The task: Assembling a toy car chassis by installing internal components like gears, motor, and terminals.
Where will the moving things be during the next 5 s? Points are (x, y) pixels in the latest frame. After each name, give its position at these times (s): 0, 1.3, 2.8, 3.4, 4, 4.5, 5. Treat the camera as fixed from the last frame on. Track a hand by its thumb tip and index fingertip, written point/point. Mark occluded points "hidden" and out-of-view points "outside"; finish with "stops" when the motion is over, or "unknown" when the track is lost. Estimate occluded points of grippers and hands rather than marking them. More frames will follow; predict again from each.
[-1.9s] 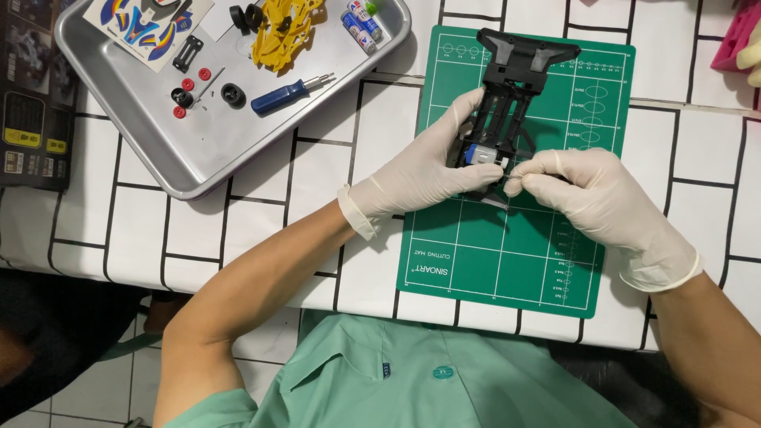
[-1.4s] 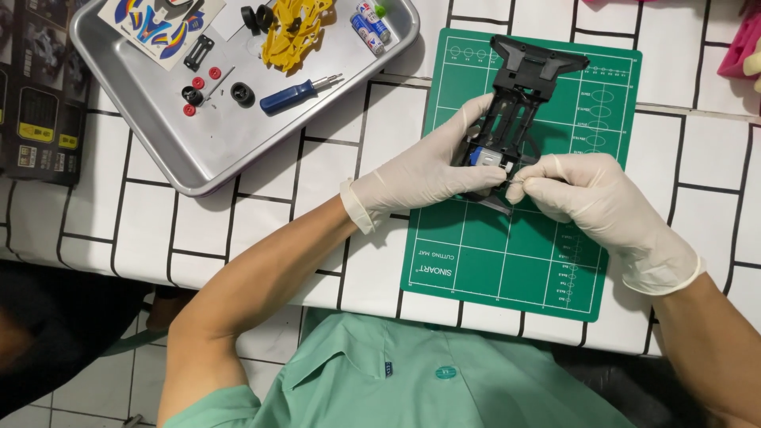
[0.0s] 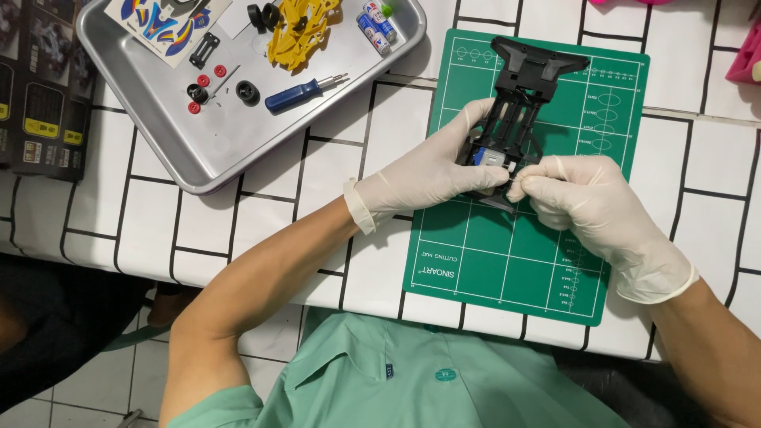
black toy car chassis with motor: (514, 121) (515, 123) (506, 115) (507, 116) (507, 116) (503, 110) (501, 109)
metal axle with black wheel: (520, 181) (522, 181) (560, 168) (560, 169) (560, 170) (542, 166) (543, 165)
left hand: (509, 172)/(508, 103) (509, 174)/(509, 108) (511, 163)/(507, 113) (507, 174)/(509, 116) (507, 175)/(508, 119) (508, 167)/(504, 119) (508, 164)/(502, 114)
right hand: (525, 182)/(513, 198) (518, 182)/(512, 196) (529, 168)/(528, 173) (529, 170)/(527, 177) (527, 172)/(526, 175) (542, 172)/(532, 161) (546, 172)/(542, 158)

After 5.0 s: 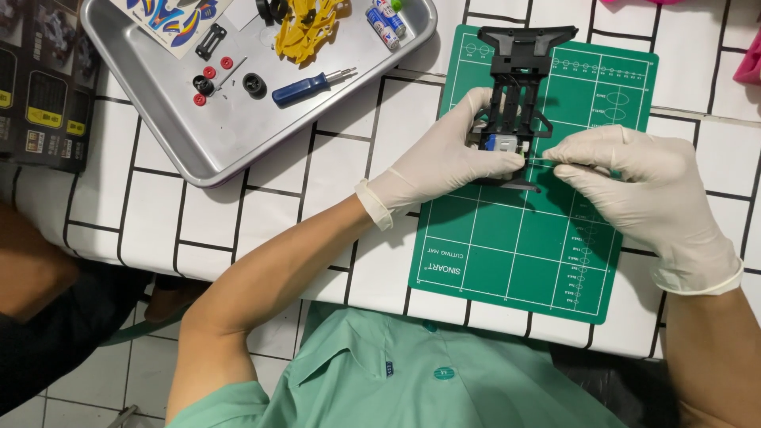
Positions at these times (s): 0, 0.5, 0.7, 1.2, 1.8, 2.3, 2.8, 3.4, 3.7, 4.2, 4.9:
metal axle with black wheel: (555, 163) (552, 164) (555, 168) (572, 170) (574, 172) (575, 174) (574, 174) (568, 177) (569, 176) (558, 170) (556, 168)
right hand: (558, 170)/(554, 156) (552, 177)/(549, 158) (557, 178)/(544, 166) (550, 165)/(545, 162) (547, 165)/(543, 165) (545, 165)/(541, 164) (542, 166)/(540, 165) (541, 165)/(537, 165) (539, 167)/(536, 167) (535, 190)/(539, 161) (550, 183)/(537, 166)

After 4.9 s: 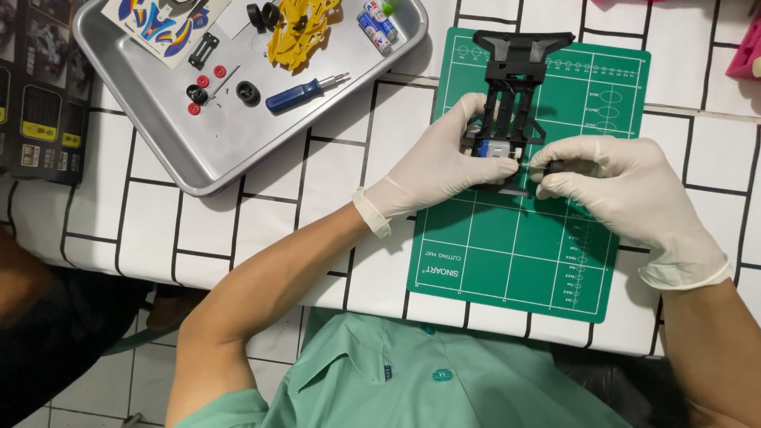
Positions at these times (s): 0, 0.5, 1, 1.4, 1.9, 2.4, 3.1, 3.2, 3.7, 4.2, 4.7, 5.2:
metal axle with black wheel: (551, 168) (552, 170) (550, 170) (549, 168) (546, 169) (545, 169) (541, 171) (540, 170) (543, 166) (541, 169) (537, 167) (533, 165)
right hand: (545, 182)/(532, 166) (542, 180)/(536, 162) (539, 180)/(537, 162) (540, 179)/(534, 161) (538, 179)/(532, 162) (537, 179)/(530, 162) (532, 181)/(530, 164) (531, 181)/(529, 163) (536, 180)/(543, 151) (533, 180)/(544, 153) (530, 179)/(540, 152) (527, 178)/(537, 150)

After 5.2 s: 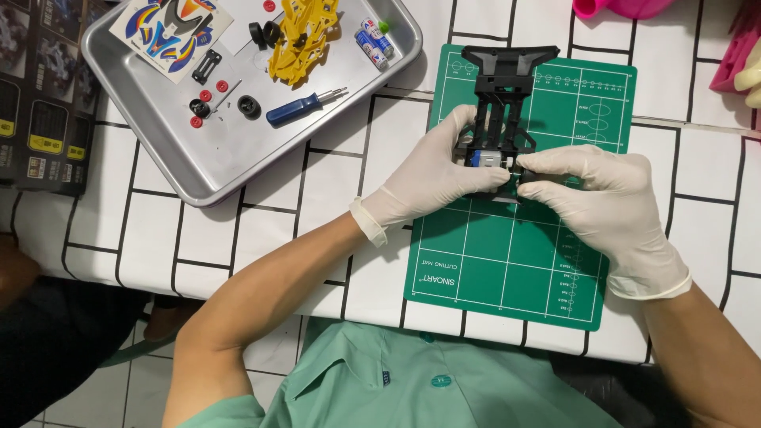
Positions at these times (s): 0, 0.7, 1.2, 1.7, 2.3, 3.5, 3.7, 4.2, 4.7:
left hand: (506, 175)/(500, 130) (485, 136)/(504, 119) (503, 156)/(503, 124) (505, 171)/(498, 124) stops

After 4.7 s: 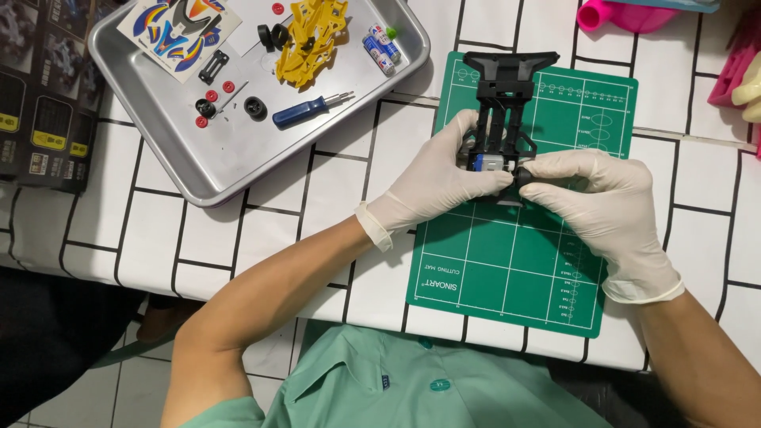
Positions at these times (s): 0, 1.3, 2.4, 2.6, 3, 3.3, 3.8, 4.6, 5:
black toy car chassis with motor: (501, 127) (515, 126) (534, 121) (539, 117) (567, 106) stops
metal axle with black wheel: (522, 177) hidden (553, 168) (560, 163) (580, 154) stops
small black wheel: (206, 108) (206, 108) (206, 108) (206, 108) (206, 108) (206, 108) (206, 108) (200, 104) (281, 58)
left hand: (510, 178)/(499, 139) (518, 163)/(516, 127) (494, 148)/(514, 109) (492, 151)/(507, 110) (357, 36)/(353, 59) (257, 82)/(251, 81) (200, 95)/(192, 80) (188, 97)/(196, 86) (292, 72)/(286, 47)
right hand: (525, 192)/(535, 166) (516, 157)/(511, 118) (515, 167)/(531, 118) (522, 162)/(535, 116) (539, 146)/(563, 112) (539, 145)/(563, 107) (539, 145)/(561, 110) (543, 145)/(563, 107) (545, 142)/(562, 102)

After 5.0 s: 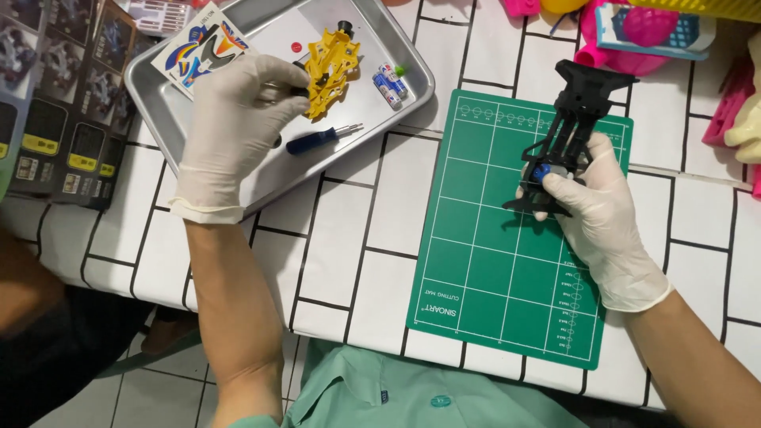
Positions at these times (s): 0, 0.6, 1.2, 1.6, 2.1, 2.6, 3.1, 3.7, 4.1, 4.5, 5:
small black wheel: (300, 93) (505, 180) (502, 171) (502, 172) (506, 177) (505, 180) (507, 181) (506, 189) (507, 186) (511, 184) (513, 188)
left hand: (309, 105)/(305, 83) (495, 183)/(509, 168) (501, 183)/(509, 157) (498, 182)/(510, 158) (501, 187)/(512, 164) (500, 190)/(510, 166) (503, 192)/(509, 166) (503, 196)/(511, 173) (504, 195)/(511, 168) (506, 195)/(511, 167) (505, 194)/(513, 173)

